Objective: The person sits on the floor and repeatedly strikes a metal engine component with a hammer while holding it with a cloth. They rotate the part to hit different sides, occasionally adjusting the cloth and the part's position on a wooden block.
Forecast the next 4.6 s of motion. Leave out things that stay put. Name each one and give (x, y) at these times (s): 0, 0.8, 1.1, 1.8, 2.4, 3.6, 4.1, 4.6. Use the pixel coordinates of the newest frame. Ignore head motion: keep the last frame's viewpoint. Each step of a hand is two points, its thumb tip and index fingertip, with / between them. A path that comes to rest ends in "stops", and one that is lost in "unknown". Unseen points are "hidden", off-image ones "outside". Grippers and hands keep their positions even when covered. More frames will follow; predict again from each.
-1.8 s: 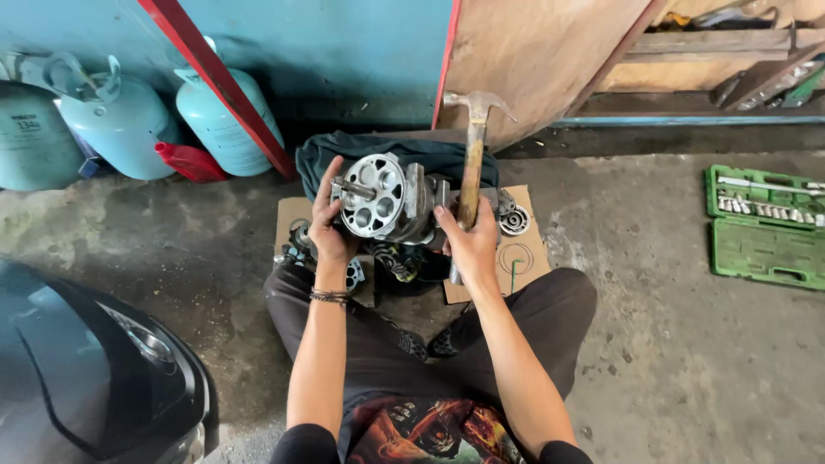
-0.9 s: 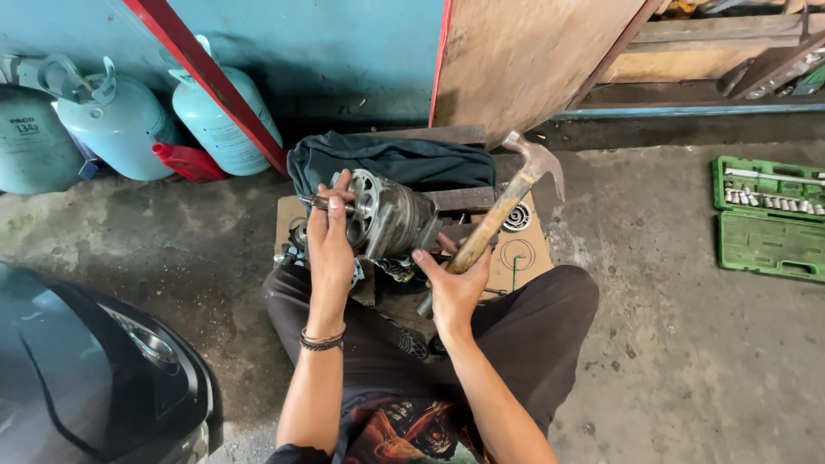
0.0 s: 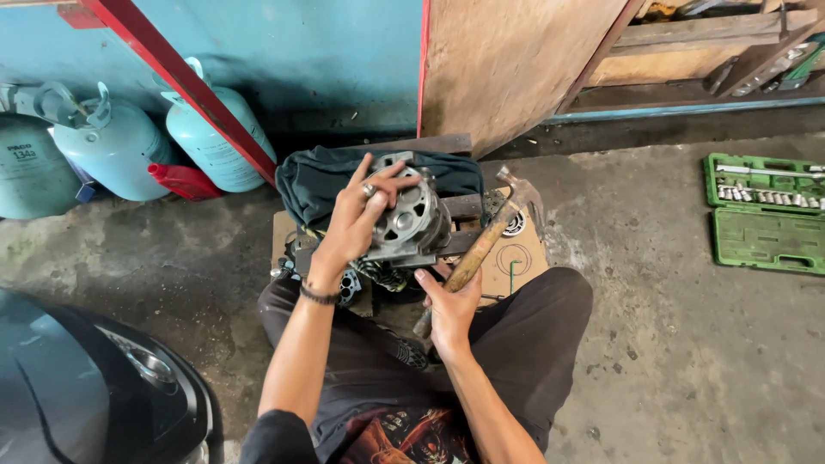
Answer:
claw hammer with wooden handle: (483, 245) (538, 241) (513, 235) (508, 238) (492, 237) (546, 243) (536, 260) (516, 263)
metal compressor body with shaft: (406, 217) (421, 204) (402, 212) (397, 196) (388, 196) (403, 196) stops
dark teal cloth with yellow print: (333, 178) (333, 178) (333, 178) (333, 178) (333, 178) (311, 185) (271, 225) (345, 206)
left hand: (384, 190)/(391, 208) (426, 203)/(411, 158) (438, 250)/(367, 201) (382, 194)/(388, 157) (375, 192)/(380, 159) (354, 203)/(341, 203) (380, 229)/(334, 210) (406, 211)/(384, 212)
right hand: (416, 272)/(455, 262) (525, 291)/(528, 274) (531, 279)/(535, 253) (524, 273)/(526, 248) (511, 274)/(515, 251) (548, 281)/(552, 265) (538, 296)/(536, 277) (519, 303)/(525, 277)

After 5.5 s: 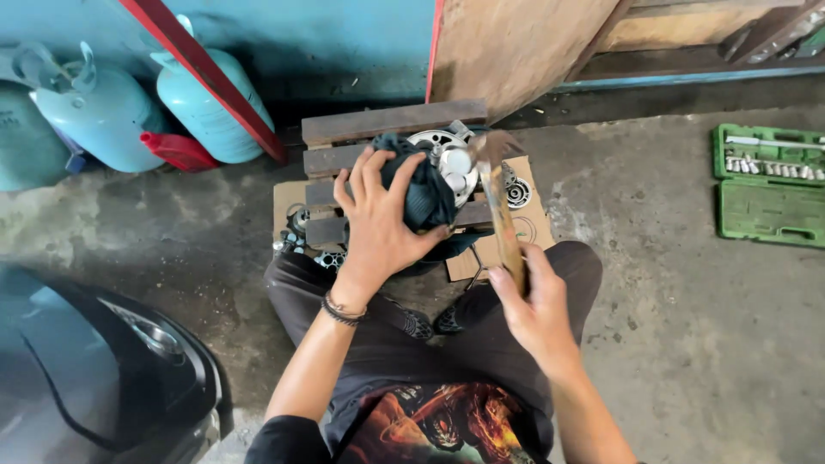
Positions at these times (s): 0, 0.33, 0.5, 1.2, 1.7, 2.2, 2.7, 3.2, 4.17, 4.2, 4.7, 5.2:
claw hammer with wooden handle: (505, 232) (497, 255) (505, 250) (505, 250) (495, 265) (502, 262) (493, 249) (457, 248) (479, 298) (474, 295) (518, 203) (500, 151)
metal compressor body with shaft: (446, 168) (453, 164) (451, 163) (450, 163) (452, 166) (451, 167) (456, 175) (452, 177) (449, 183) (449, 182) (450, 187) (444, 177)
dark teal cloth with yellow print: (419, 187) (416, 177) (415, 179) (414, 182) (418, 185) (416, 186) (417, 189) (422, 183) (418, 187) (418, 186) (420, 201) (435, 211)
left hand: (450, 237)/(424, 155) (446, 223)/(415, 155) (440, 225)/(407, 156) (443, 221)/(404, 158) (452, 216)/(403, 157) (444, 224)/(400, 161) (424, 237)/(403, 156) (433, 248)/(402, 156) (440, 250)/(402, 159) (440, 249)/(402, 160) (428, 220)/(408, 137) (449, 210)/(392, 169)
right hand: (490, 271)/(500, 252) (510, 297)/(515, 261) (514, 293)/(523, 257) (519, 292)/(528, 249) (508, 304)/(515, 256) (515, 301)/(522, 250) (510, 308)/(512, 250) (482, 292)/(469, 245) (479, 341)/(475, 321) (479, 331)/(473, 318) (480, 219)/(501, 212) (473, 176)/(486, 163)

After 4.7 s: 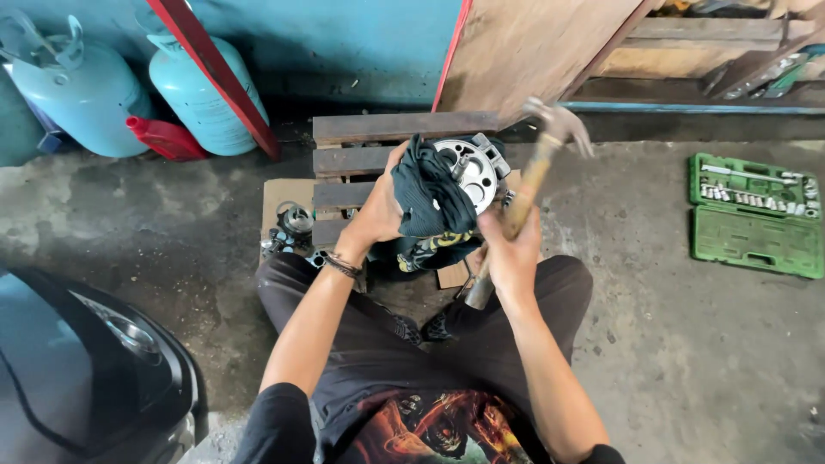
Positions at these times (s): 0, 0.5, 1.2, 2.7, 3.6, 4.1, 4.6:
claw hammer with wooden handle: (522, 200) (504, 150) (524, 146) (546, 275) (510, 273) (516, 270) (510, 275)
metal compressor body with shaft: (464, 180) (456, 172) (468, 161) (469, 165) (476, 162) stops
dark teal cloth with yellow print: (429, 196) (443, 206) (473, 200) (453, 218) (451, 206) stops
left hand: (436, 215)/(415, 133) (456, 206)/(401, 164) (470, 218)/(468, 193) (464, 232)/(458, 187) (471, 265)/(452, 170) (467, 245)/(448, 168) (468, 244)/(449, 168)
right hand: (484, 216)/(505, 209) (477, 173)/(489, 161) (497, 174)/(508, 165) (547, 314)/(543, 302) (512, 314)/(534, 305) (520, 318)/(540, 296) (514, 317)/(533, 303)

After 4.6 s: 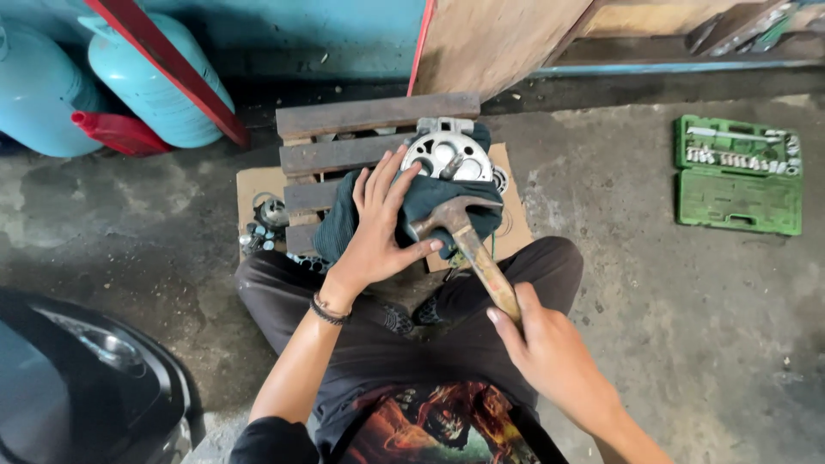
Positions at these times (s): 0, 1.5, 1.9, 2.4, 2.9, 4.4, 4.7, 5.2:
claw hammer with wooden handle: (491, 275) (501, 267) (532, 229) (516, 172) (591, 69) (555, 123) (518, 166) (516, 165)
metal compressor body with shaft: (447, 165) (449, 165) (449, 165) (449, 165) (449, 165) (441, 185) stops
dark teal cloth with yellow print: (425, 206) (414, 204) (431, 205) (438, 216) (447, 134) (434, 139) (424, 147) (420, 146)
left hand: (446, 246)/(422, 166) (441, 234)/(358, 179) (402, 198)/(381, 158) (417, 233)/(405, 214) (395, 59)/(398, 70) (409, 137)/(417, 113) (406, 151)/(416, 122) (415, 165)/(416, 119)
right hand: (497, 319)/(515, 303) (507, 311)/(529, 298) (503, 259)/(522, 253) (488, 199)/(505, 191) (546, 104)/(564, 103) (538, 148)/(541, 154) (529, 202)/(541, 209) (522, 201)/(532, 196)

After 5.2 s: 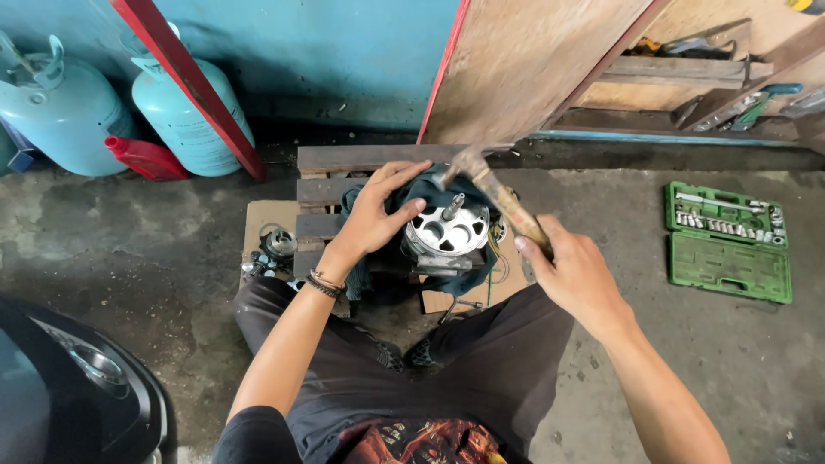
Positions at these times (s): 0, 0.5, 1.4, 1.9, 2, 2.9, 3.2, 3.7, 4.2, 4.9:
claw hammer with wooden handle: (517, 213) (552, 178) (526, 198) (518, 191) (526, 179) (494, 174) (499, 165) (490, 167) (559, 161) (509, 227)
dark teal cloth with yellow print: (432, 191) (449, 183) (443, 185) (441, 183) (445, 182) (446, 185) (443, 189) (435, 194) (457, 174) (398, 168)
left hand: (427, 207)/(430, 167) (422, 175)/(436, 149) (398, 211)/(408, 188) (395, 207)/(404, 195) (391, 209)/(400, 200) (394, 219)/(402, 215) (397, 226)/(402, 221) (398, 231)/(403, 224) (389, 198)/(391, 191) (478, 247)/(432, 178)
right hand: (521, 244)/(530, 241) (563, 206)/(561, 204) (536, 225)/(540, 195) (533, 219)/(532, 186) (535, 211)/(542, 178) (517, 193)/(508, 171) (518, 174)/(511, 153) (515, 176)/(506, 152) (554, 196)/(562, 169) (494, 247)/(497, 249)

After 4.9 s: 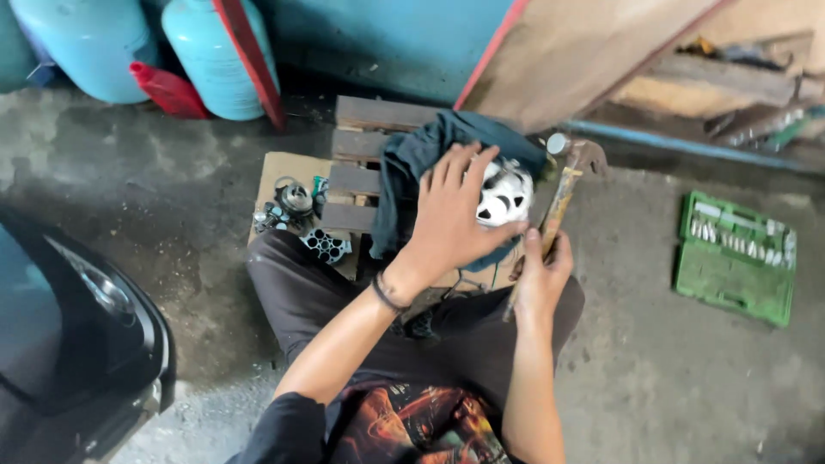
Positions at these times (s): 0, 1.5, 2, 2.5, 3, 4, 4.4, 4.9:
claw hammer with wooden handle: (554, 215) (500, 258) (481, 263) (479, 266) (472, 258) (474, 260) (474, 260) (473, 267)
metal compressor body with shaft: (498, 197) (431, 178) (446, 174) (443, 174) (432, 172) (429, 169) (427, 171) (434, 166)
left hand: (526, 227)/(495, 148) (404, 130)/(408, 133) (422, 125)/(421, 132) (424, 132)/(411, 131) (412, 131)/(404, 127) (403, 128)/(398, 128) (398, 130)/(394, 131) (406, 121)/(397, 129)
right hand: (534, 233)/(536, 236) (491, 273)/(485, 266) (469, 280)/(468, 270) (468, 274)/(468, 264) (460, 268)/(460, 257) (460, 274)/(462, 262) (457, 273)/(460, 262) (459, 280)/(460, 271)

